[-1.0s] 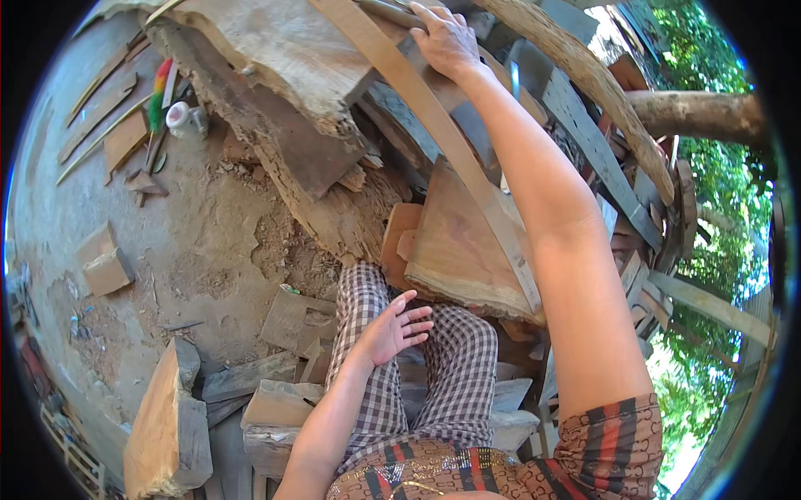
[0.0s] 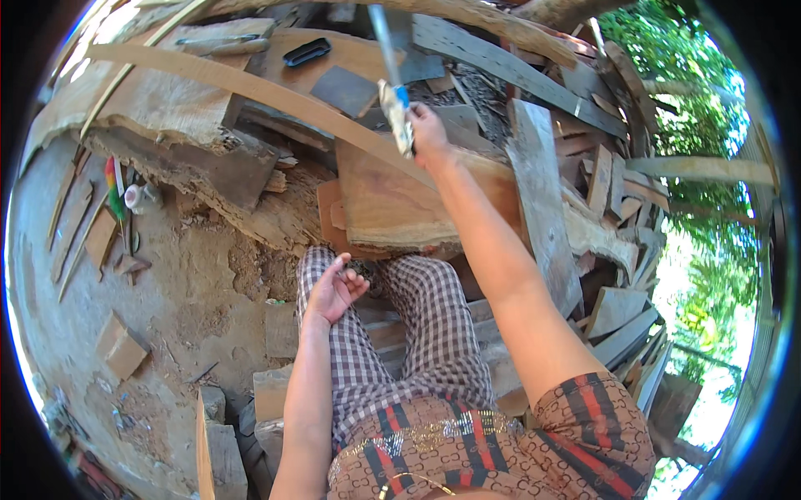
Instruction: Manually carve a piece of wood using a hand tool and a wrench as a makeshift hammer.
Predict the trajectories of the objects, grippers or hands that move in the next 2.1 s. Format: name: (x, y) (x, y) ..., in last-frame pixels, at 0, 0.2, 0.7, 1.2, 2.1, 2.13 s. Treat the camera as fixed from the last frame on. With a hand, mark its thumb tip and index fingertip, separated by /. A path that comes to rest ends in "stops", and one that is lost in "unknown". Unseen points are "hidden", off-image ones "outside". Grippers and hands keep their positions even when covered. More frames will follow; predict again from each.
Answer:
long metal chisel with blue collar and wrapped handle: (396, 80) (403, 182) (392, 296) (375, 304) (470, 273) (478, 272)
left hand: (337, 263)/(345, 257) (346, 264)/(356, 261) (395, 303)/(400, 297) (395, 299)/(397, 295) (421, 308)/(422, 294) (416, 308)/(418, 294)
right hand: (399, 110)/(395, 114) (418, 222)/(413, 225) (418, 322)/(412, 314) (406, 328)/(409, 307) (460, 307)/(464, 299) (472, 306)/(475, 298)

